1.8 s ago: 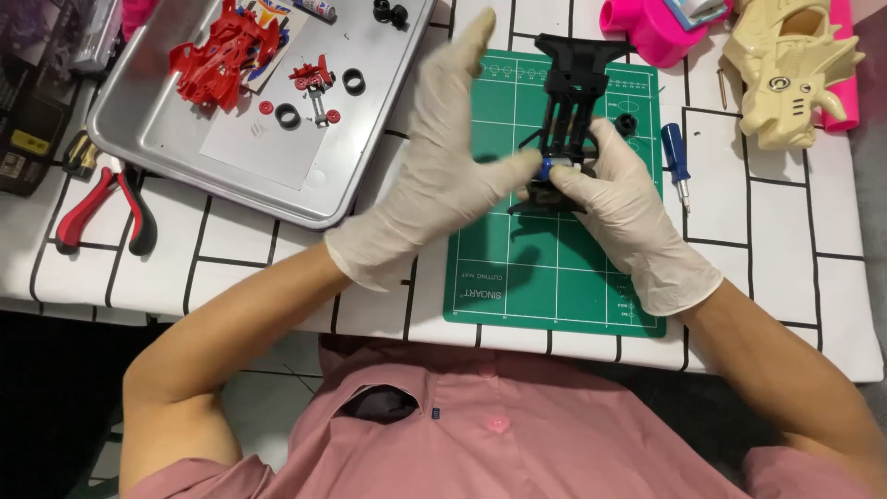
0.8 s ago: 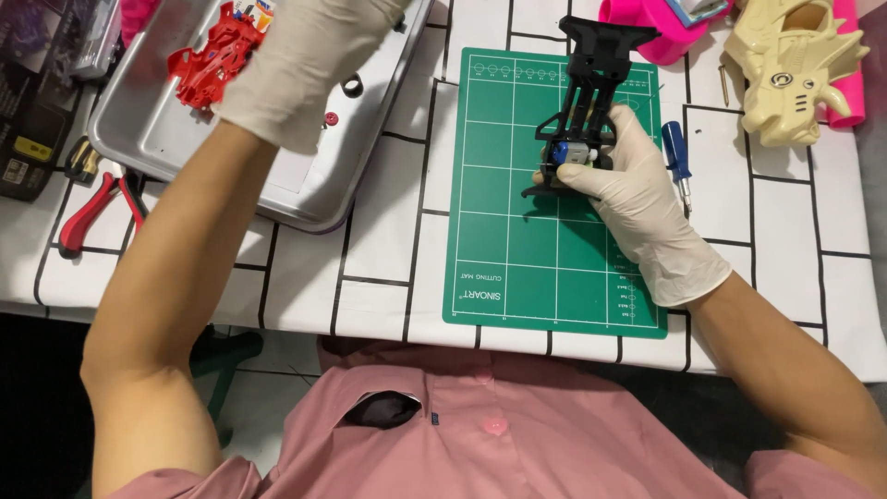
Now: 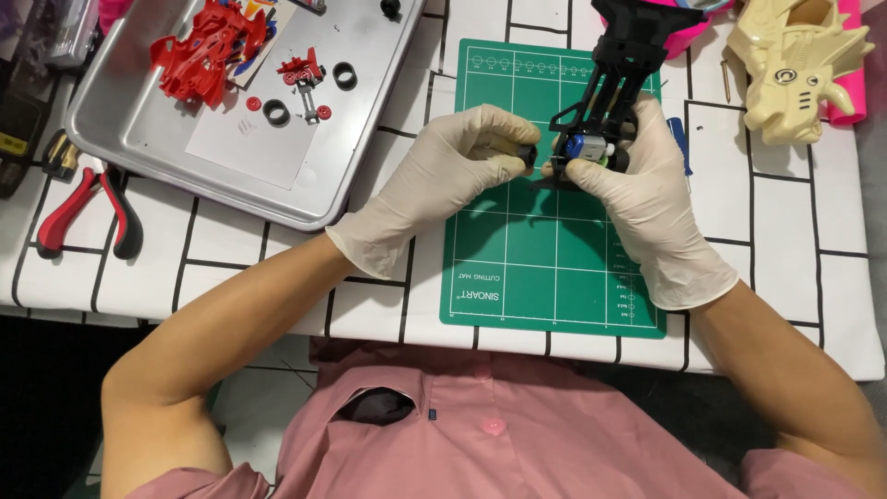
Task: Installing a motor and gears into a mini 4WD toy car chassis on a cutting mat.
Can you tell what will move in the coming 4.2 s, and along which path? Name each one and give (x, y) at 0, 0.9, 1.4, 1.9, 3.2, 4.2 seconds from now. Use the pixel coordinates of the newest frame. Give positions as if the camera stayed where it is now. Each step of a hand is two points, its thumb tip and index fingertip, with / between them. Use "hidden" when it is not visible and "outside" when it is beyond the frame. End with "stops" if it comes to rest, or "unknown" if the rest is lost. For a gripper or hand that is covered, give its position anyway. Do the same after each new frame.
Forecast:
black toy car chassis with motor: (610, 96) (595, 106) (591, 113) (586, 110) (584, 113) (584, 124)
black wheel hub: (528, 155) (528, 168) (527, 173) stops
left hand: (521, 163)/(533, 139) (526, 180)/(531, 148) (528, 184)/(531, 160) (525, 181)/(527, 153) (525, 190)/(532, 164) (524, 176)/(523, 169)
right hand: (565, 158)/(595, 92) (553, 168)/(589, 100) (552, 173)/(589, 109) (545, 170)/(577, 105) (544, 173)/(568, 117) (546, 183)/(583, 121)

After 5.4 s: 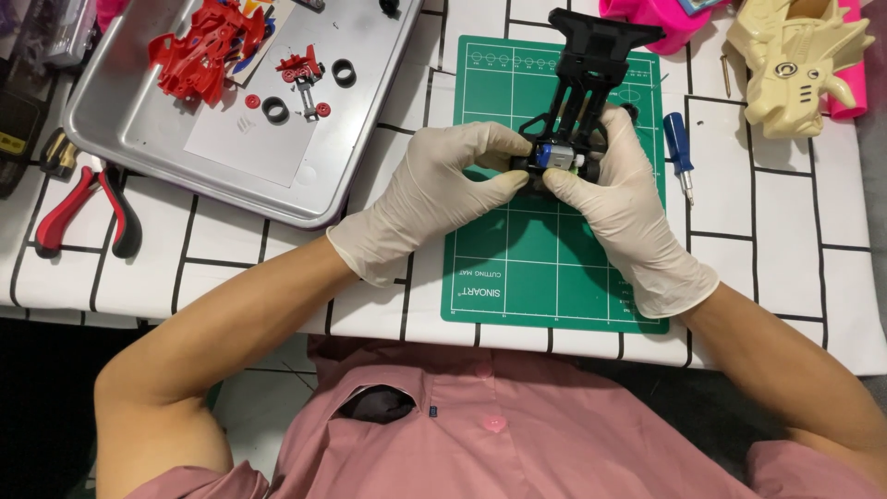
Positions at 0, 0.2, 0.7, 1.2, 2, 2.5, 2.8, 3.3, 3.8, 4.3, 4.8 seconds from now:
black toy car chassis with motor: (578, 105) (576, 101) (581, 98) (589, 108) (607, 96) (606, 96) (597, 101) (595, 108) (588, 116) (587, 111) (594, 114)
black wheel hub: (520, 164) (515, 161) (520, 153) (537, 171) (550, 158) (549, 159) (542, 161) (542, 171) hidden hidden hidden
black rubber tire ring: (344, 73) (344, 73) (344, 73) (344, 73) (348, 69) (351, 65) (493, 107) (529, 170) stops
left hand: (524, 175)/(534, 147) (520, 168)/(530, 142) (528, 165)/(528, 139) (540, 198)/(538, 156) (335, 74)/(348, 55) (343, 70)/(339, 68) (497, 119)/(503, 86) (527, 184)/(533, 150) (527, 185)/(533, 161) (531, 190)/(535, 159) (530, 200)/(535, 159)
right hand: (538, 169)/(567, 112) (527, 175)/(555, 109) (565, 171)/(563, 102) (545, 183)/(576, 88) (557, 166)/(593, 79) (554, 165)/(594, 73) (543, 166)/(580, 77) (544, 176)/(583, 94) (538, 180)/(574, 110) (540, 177)/(571, 104) (542, 182)/(583, 102)

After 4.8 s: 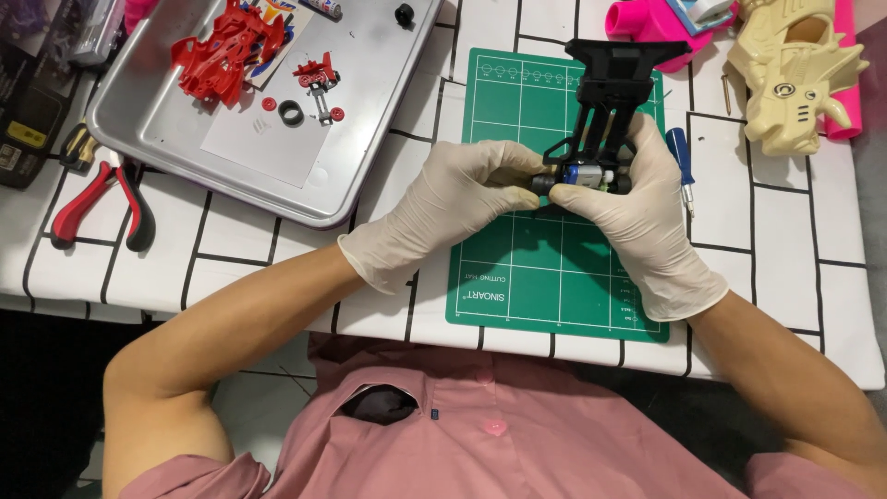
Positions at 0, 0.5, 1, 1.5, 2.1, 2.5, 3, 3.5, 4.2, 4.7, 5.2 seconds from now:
black toy car chassis with motor: (601, 126) (599, 128) (589, 123) (595, 121) (597, 128) (585, 138) (580, 124) (578, 134) (579, 123) (594, 123) (583, 120)
left hand: (537, 207)/(544, 167) (536, 202)/(542, 166) (533, 193)/(538, 162) (542, 191)/(542, 156) (538, 188)/(539, 159) (533, 190)/(535, 167) (529, 192)/(532, 163) (531, 194)/(534, 173) (529, 192)/(527, 166) (542, 185)/(539, 157) (537, 187)/(536, 158)
right hand: (550, 189)/(591, 115) (547, 187)/(589, 124) (538, 181)/(580, 125) (539, 181)/(584, 128) (538, 182)/(588, 136) (529, 181)/(580, 145) (531, 183)/(568, 129) (533, 186)/(580, 137) (531, 184)/(567, 131) (531, 176)/(587, 126) (523, 184)/(566, 124)

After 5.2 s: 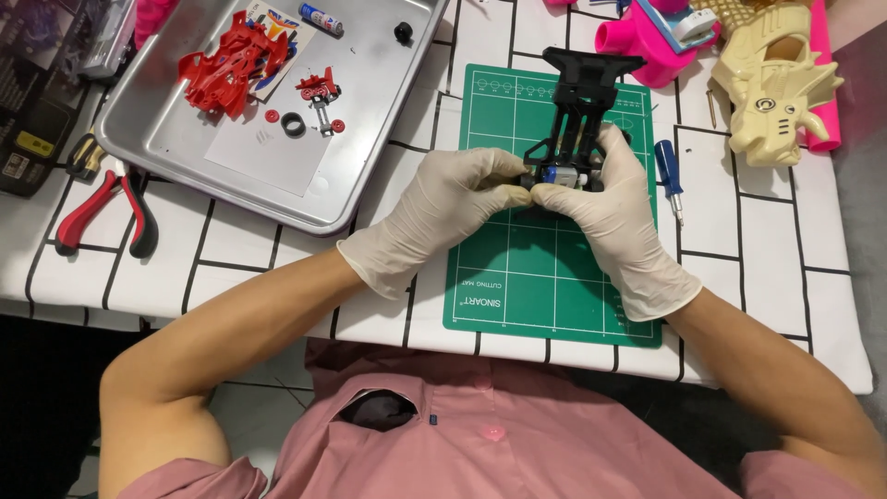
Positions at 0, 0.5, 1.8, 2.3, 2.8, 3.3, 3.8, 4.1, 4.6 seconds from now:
left hand: (531, 196)/(531, 167) (536, 199)/(532, 173) (534, 193)/(533, 168) (538, 187)/(529, 175) (535, 195)/(529, 189) (534, 196)/(532, 170) (524, 203)/(528, 173) (534, 201)/(534, 173) (533, 200)/(527, 181)

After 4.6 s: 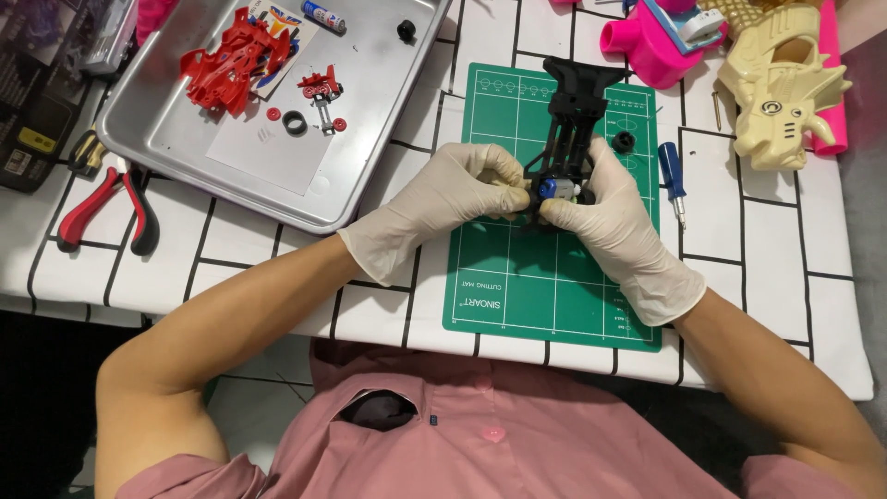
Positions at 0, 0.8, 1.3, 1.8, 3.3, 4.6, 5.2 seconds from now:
black toy car chassis with motor: (568, 143) (571, 160) (586, 142) (597, 136) (588, 139) (511, 181) (507, 184)
black rubber tire ring: (532, 198) (529, 218) (532, 196) (534, 189) (537, 189) (471, 221) (466, 220)
left hand: (534, 202)/(528, 183) (535, 227)/(527, 200) (540, 214)/(535, 178) (543, 208)/(534, 173) (535, 198)/(532, 174) (505, 130)/(505, 157) (502, 137)/(504, 153)
right hand: (531, 202)/(551, 149) (528, 224)/(553, 161) (524, 194)/(564, 146) (531, 191)/(572, 144) (535, 195)/(569, 143) (557, 178)/(574, 156) (607, 134)/(630, 110)

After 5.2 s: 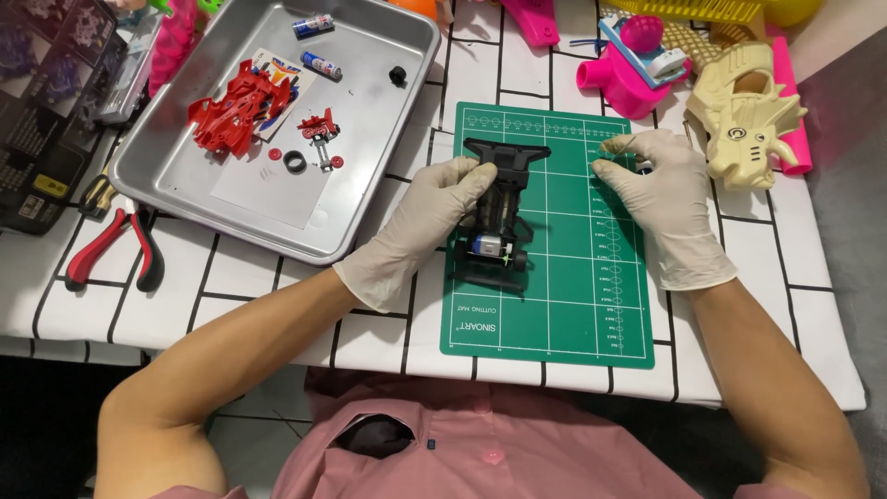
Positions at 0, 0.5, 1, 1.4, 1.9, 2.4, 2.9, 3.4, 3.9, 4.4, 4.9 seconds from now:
black toy car chassis with motor: (496, 212) (487, 213) (493, 214) (495, 216) (502, 222) (514, 228) (521, 230) (522, 232) (524, 237) (523, 239) (544, 247)
black rubber tire ring: (459, 247) (450, 243) (453, 245) (456, 246) (458, 253) (479, 266) (487, 269) (487, 273) (489, 277) (488, 279) (513, 290)
black wheel with axle: (610, 157) (595, 173) (599, 208) (592, 211) (590, 208) (582, 197) (587, 194) (578, 195) (572, 193) (569, 199) hidden
left hand: (490, 169)/(492, 184) (499, 161)/(507, 168) (504, 167)/(504, 168) (512, 172)/(505, 176) (514, 187)/(505, 187) (512, 193)/(510, 191) (512, 189)/(507, 200) (515, 191)/(508, 205) (522, 193)/(518, 199) (525, 197)/(529, 195) (540, 215)/(526, 192)
right hand: (588, 163)/(607, 141) (586, 162)/(582, 142) (564, 191)/(561, 185) (562, 193)/(557, 190) (555, 199)/(556, 191) (541, 206)/(553, 184) (568, 210)/(562, 185) (563, 214)/(569, 176) (557, 211)/(564, 181) (551, 206)/(555, 195) (544, 193)/(535, 172)

